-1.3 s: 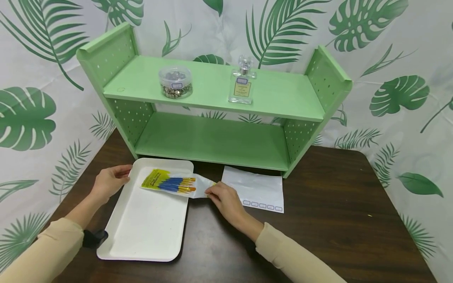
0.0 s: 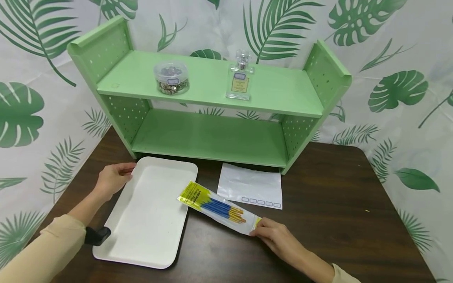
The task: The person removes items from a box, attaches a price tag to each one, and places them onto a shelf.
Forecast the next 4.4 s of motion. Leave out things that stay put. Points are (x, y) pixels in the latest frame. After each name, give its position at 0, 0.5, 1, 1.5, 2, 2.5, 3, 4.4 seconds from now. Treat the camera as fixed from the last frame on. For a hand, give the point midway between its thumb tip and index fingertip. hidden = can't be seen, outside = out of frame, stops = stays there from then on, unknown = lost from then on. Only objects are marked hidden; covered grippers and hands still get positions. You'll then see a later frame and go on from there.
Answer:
pack of blue paintbrushes: (220, 209) (240, 222) (245, 225) stops
left hand: (135, 170) (133, 171) (132, 170) (132, 170) (132, 169) (150, 159) (201, 166) (222, 175)
right hand: (256, 237) (277, 241) (284, 241) (283, 227) (287, 188) (282, 183) stops

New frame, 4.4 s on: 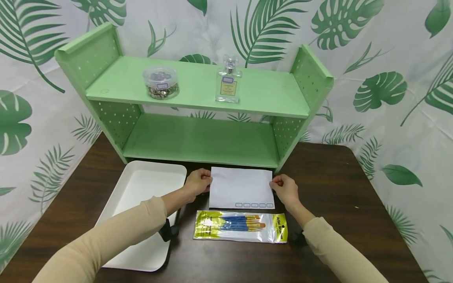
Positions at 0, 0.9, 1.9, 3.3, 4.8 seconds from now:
white sheet of price labels: (241, 188) (241, 179) (238, 178) (238, 183) (245, 190)
small blue-bordered price sticker: (239, 205) (234, 194) (230, 190) (233, 199) (228, 202)
left hand: (215, 177) (209, 178) (231, 188) (233, 201) (227, 201)

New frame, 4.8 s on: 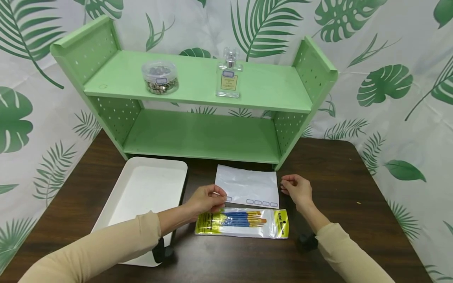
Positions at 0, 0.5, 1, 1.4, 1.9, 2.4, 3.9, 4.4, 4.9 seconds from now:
small blue-bordered price sticker: (229, 199) (235, 204) (237, 207) (237, 212) (235, 216) stops
left hand: (228, 198) (234, 203) (236, 205) (235, 210) (233, 216) stops
right hand: (284, 180) (254, 197) (243, 206) (243, 210) (241, 215) stops

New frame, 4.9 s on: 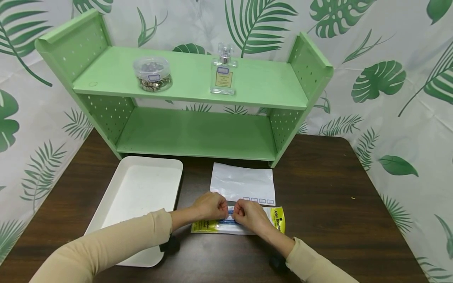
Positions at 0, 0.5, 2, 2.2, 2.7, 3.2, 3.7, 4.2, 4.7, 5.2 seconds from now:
pack of blue paintbrushes: (238, 221) (238, 221) (238, 221) (238, 221) (239, 221) (237, 214) (224, 183) (199, 155) (195, 148) (192, 144)
small blue-bordered price sticker: (230, 217) (230, 217) (230, 218) (230, 218) (229, 219) (227, 211) (214, 182) (191, 153) hidden hidden
left hand: (227, 215) (228, 214) (228, 212) (228, 213) (228, 216) (229, 208) (217, 180) (194, 148) (190, 140) (187, 137)
right hand: (237, 215) (237, 214) (296, 134) stops

